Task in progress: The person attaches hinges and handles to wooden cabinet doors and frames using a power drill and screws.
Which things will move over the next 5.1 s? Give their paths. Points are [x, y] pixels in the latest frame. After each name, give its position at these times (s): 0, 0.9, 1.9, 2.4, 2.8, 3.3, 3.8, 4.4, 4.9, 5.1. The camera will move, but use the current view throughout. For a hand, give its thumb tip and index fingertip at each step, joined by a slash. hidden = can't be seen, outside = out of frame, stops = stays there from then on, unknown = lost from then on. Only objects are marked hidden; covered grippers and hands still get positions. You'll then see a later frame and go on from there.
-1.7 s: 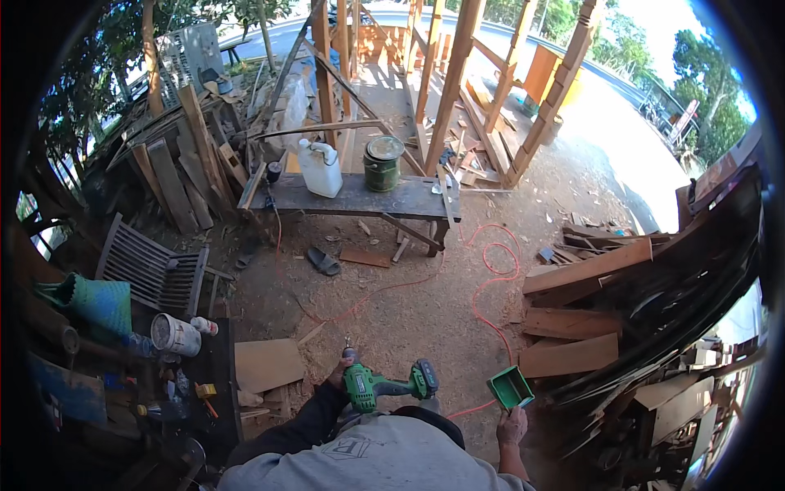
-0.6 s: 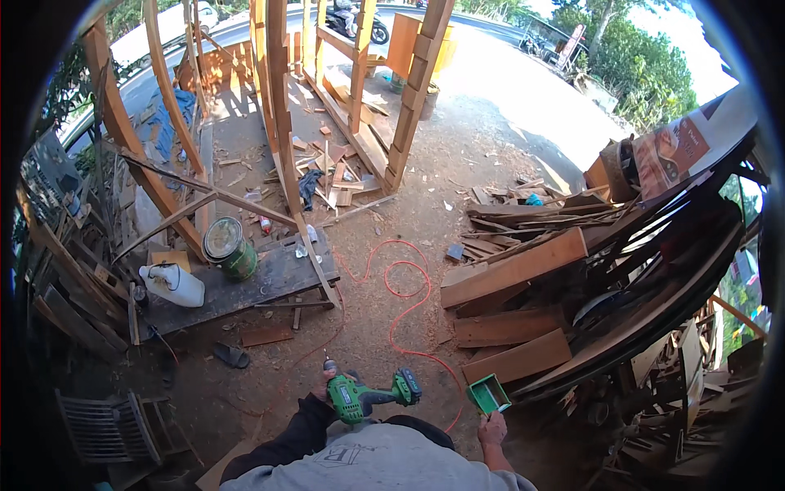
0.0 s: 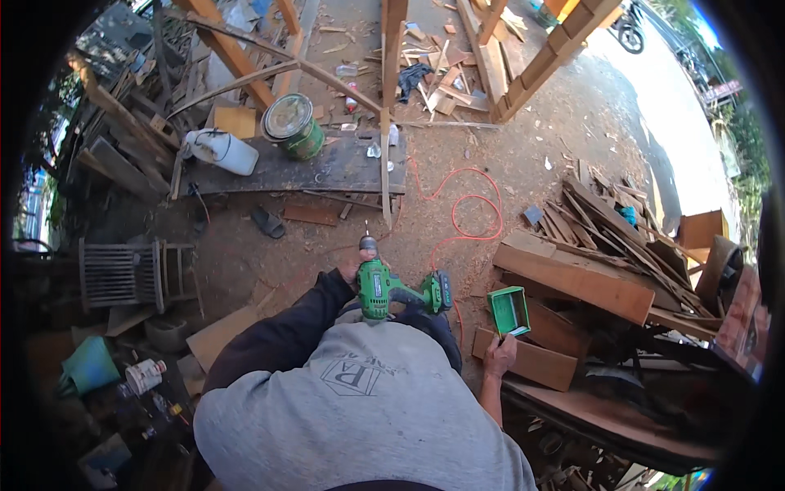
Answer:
green cordless drill: [385, 288] [426, 272] [529, 136] [603, 121] [626, 94] [629, 70] [638, 61] [640, 49] [626, 35] [618, 34]
small green box: [509, 311] [526, 226] [596, 209] [607, 201] [642, 179] [652, 153] [656, 113] [643, 66] [619, 38] [607, 36]
left hand: [371, 254]/[385, 267] [382, 255]/[406, 254] [508, 106]/[513, 124] [592, 107]/[591, 120] [617, 81]/[616, 91] [627, 70]/[623, 71] [635, 61]/[632, 62] [642, 51]/[637, 49] [633, 41]/[628, 38] [627, 40]/[622, 37]
right hand: [495, 337]/[500, 339] [533, 257]/[538, 256] [591, 219]/[595, 223] [607, 200]/[609, 204] [641, 177]/[643, 181] [652, 149]/[654, 153] [658, 112]/[660, 114] [649, 68]/[650, 68] [627, 39]/[627, 40] [615, 35]/[615, 37]

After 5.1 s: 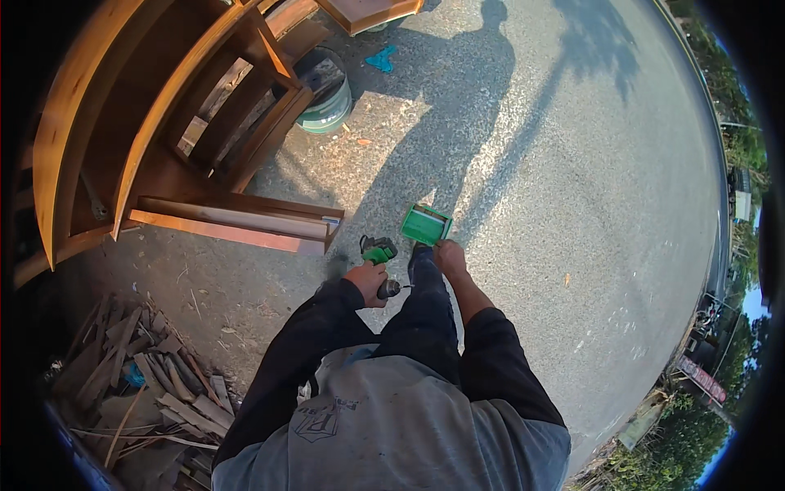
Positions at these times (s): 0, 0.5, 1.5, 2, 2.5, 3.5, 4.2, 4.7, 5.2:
green cordless drill: [380, 261] [380, 218] [415, 155] [440, 168] [435, 167] stops
small green box: [426, 225] [418, 151] [397, 137] stops
silver metal knob: hidden hidden [378, 177] [388, 159] [394, 154] hidden [406, 118] [399, 120] [399, 120]
silver metal knob: hidden hidden [371, 187] [382, 171] [389, 168] hidden [360, 188] hidden hidden
small clear plastic bag: hidden hidden [372, 190] [383, 174] [389, 170] hidden [361, 189] hidden hidden
left hand: [382, 304]/[380, 281] [377, 208]/[372, 209] [355, 170]/[377, 162] [384, 161]/[389, 151] [391, 158]/[393, 148] [382, 169]/[378, 164] [358, 183]/[361, 179] [346, 189]/[342, 190] [350, 187]/[345, 187]
right hand: [437, 246]/[439, 248] [431, 164]/[434, 163] [421, 160]/[428, 134] [443, 181]/[450, 162] [427, 168]/[432, 152] [387, 170]/[379, 162] [405, 118]/[404, 114] [397, 134]/[397, 133] [399, 132]/[402, 133]

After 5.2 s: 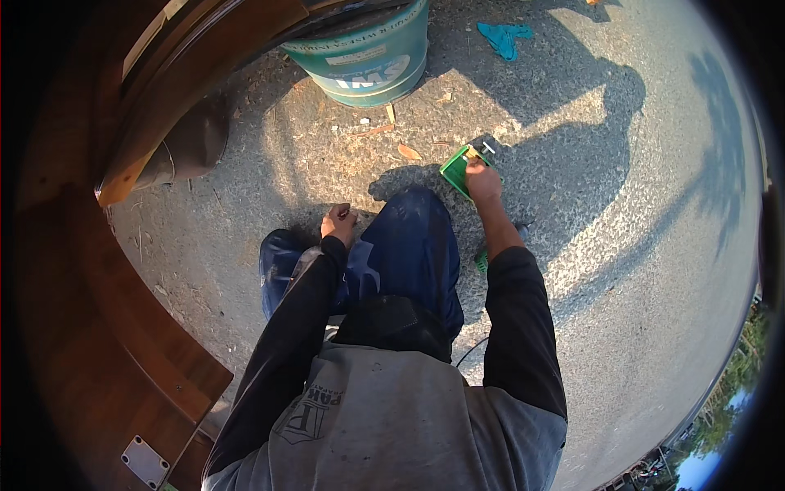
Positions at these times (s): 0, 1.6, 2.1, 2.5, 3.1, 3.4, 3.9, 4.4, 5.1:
silver metal knob: hidden [396, 253] [387, 268] [384, 286] [384, 261] [371, 253] [390, 263] [390, 255] [392, 252]
small clear plastic bag: hidden [393, 245] [387, 254] [386, 279] [386, 251] [377, 253] [357, 255] [339, 256] [358, 278]
left hand: [355, 213]/[348, 206] [384, 250]/[387, 235] [379, 266]/[380, 256] [388, 264]/[392, 268] [375, 232]/[383, 237] [364, 237]/[371, 241] [384, 261]/[383, 254] [328, 243]/[335, 240] [355, 263]/[358, 250]
right hand: [474, 163]/[477, 167] [395, 266]/[395, 237] [394, 260]/[397, 256] [391, 288]/[397, 283] [388, 285]/[392, 285] [405, 279]/[406, 266] [403, 235]/[381, 243] [406, 236]/[369, 237] [387, 261]/[381, 248]

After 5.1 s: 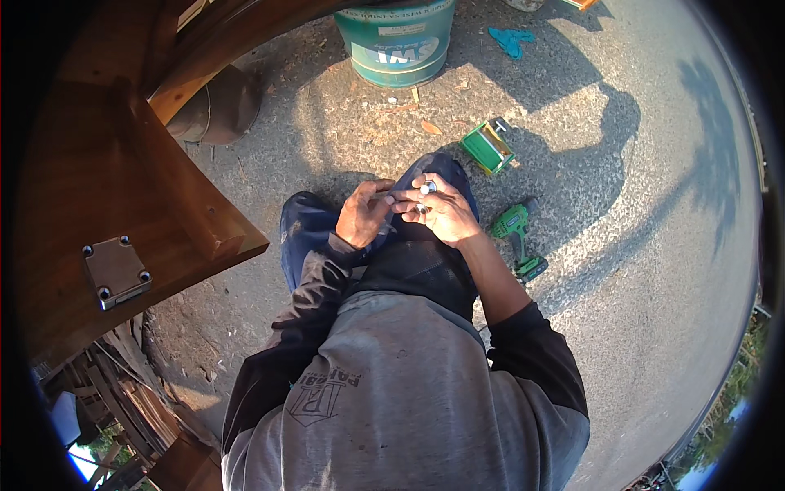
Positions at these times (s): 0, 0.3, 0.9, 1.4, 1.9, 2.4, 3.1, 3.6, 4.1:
silver metal knob: [427, 188] [435, 186] [417, 206] [393, 211] [175, 141] [124, 222] [126, 293] [112, 332] [120, 365]
small clear plastic bag: [386, 227] [367, 212] [325, 180] stops
long silver screw: hidden hidden hidden hidden [96, 222] [72, 281] [75, 311] [82, 352] [89, 368]
wooden cabinet door with lock: [116, 221] [116, 221] [116, 221] [116, 221] [116, 221] [116, 221] [116, 221] [35, 279] [38, 291]
left hand: [390, 201]/[393, 191] [408, 207]/[415, 189] [393, 228]/[401, 210] [364, 234]/[361, 219] [192, 352]/[156, 363] [174, 290]/[137, 341] [163, 309]/[120, 357] [158, 326]/[96, 353] [132, 373]/[100, 366]
right hand: [422, 195]/[416, 185] [431, 193]/[427, 182] [415, 218]/[417, 210] [374, 220]/[378, 214] [113, 200]/[144, 162] [86, 266]/[98, 234] [100, 304]/[86, 296] [108, 349]/[88, 346] [110, 363]/[92, 364]

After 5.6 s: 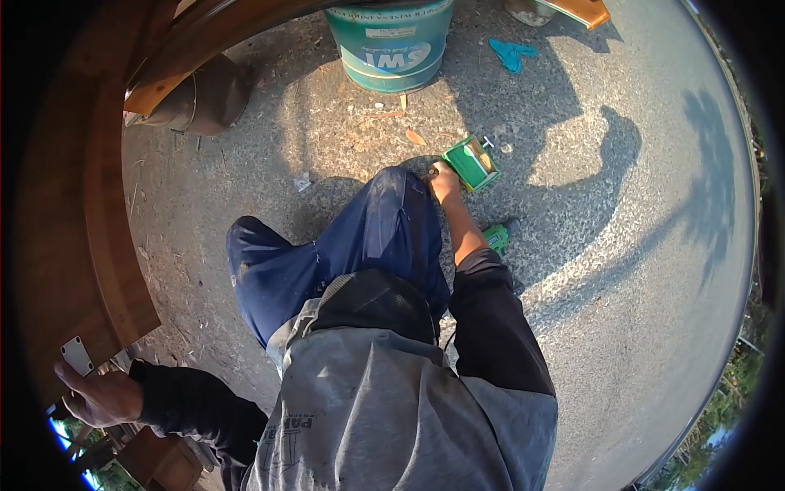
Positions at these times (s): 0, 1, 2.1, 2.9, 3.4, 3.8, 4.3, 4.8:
green cordless drill: [498, 238] [507, 241] [84, 394] [73, 414] [75, 407] [75, 415] stops
wooden cabinet door with lock: [74, 233] [54, 290] [32, 272] [32, 276] [33, 277] [33, 279] hidden hidden
left hand: [59, 360]/[67, 372] [135, 376]/[107, 394] [75, 342]/[68, 347] [73, 343]/[68, 349] [74, 343]/[68, 348] [73, 345]/[67, 350] [71, 345]/[66, 350] [72, 352]/[64, 350]
right hand: [427, 176]/[431, 168] [507, 250]/[518, 234] [169, 375]/[139, 273] [127, 389]/[139, 334] [130, 389]/[135, 317] [125, 394]/[131, 331] [133, 390]/[128, 332] [134, 385]/[125, 333]

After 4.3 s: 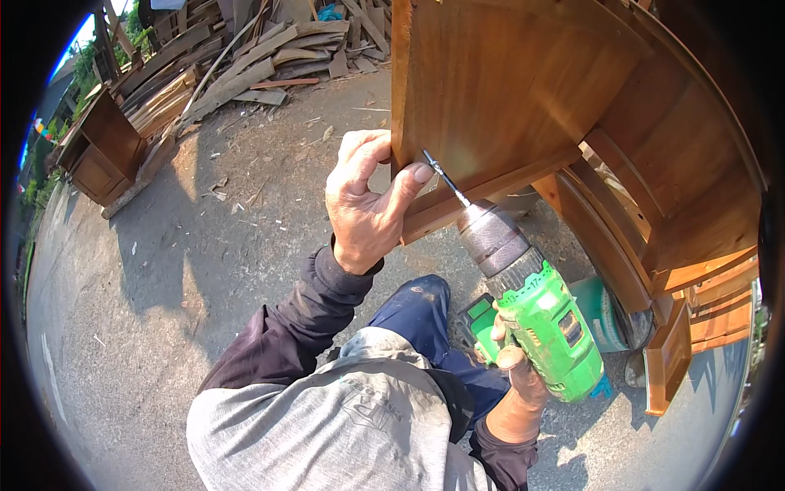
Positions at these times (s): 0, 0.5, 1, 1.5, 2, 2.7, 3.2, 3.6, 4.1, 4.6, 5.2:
green cordless drill: [537, 319] [536, 320] [538, 321] [544, 324] [543, 325] [545, 331] [549, 330] [572, 368] [646, 414] [498, 461] [484, 458]
wooden cabinet door with lock: [497, 92] [502, 96] [504, 99] [501, 98] [503, 98] [505, 103] [496, 102] [506, 116] [538, 183] [504, 184] [547, 212]
left hand: [431, 171]/[410, 144] [436, 182]/[416, 147] [397, 177]/[415, 145] [376, 171]/[417, 142] [376, 177]/[418, 140] [381, 179]/[423, 143] [432, 216]/[413, 151] [453, 241]/[434, 176] [475, 232]/[466, 182] [455, 190]/[435, 160] [551, 237]/[547, 205]
right hand: [492, 350]/[505, 316] [487, 344]/[508, 315] [495, 341]/[517, 310] [500, 342]/[523, 309] [496, 353]/[531, 306] [481, 365]/[559, 289] [497, 346]/[556, 285] [527, 365]/[579, 310] [628, 412]/[663, 388] [490, 463]/[514, 457] [506, 397]/[511, 390]

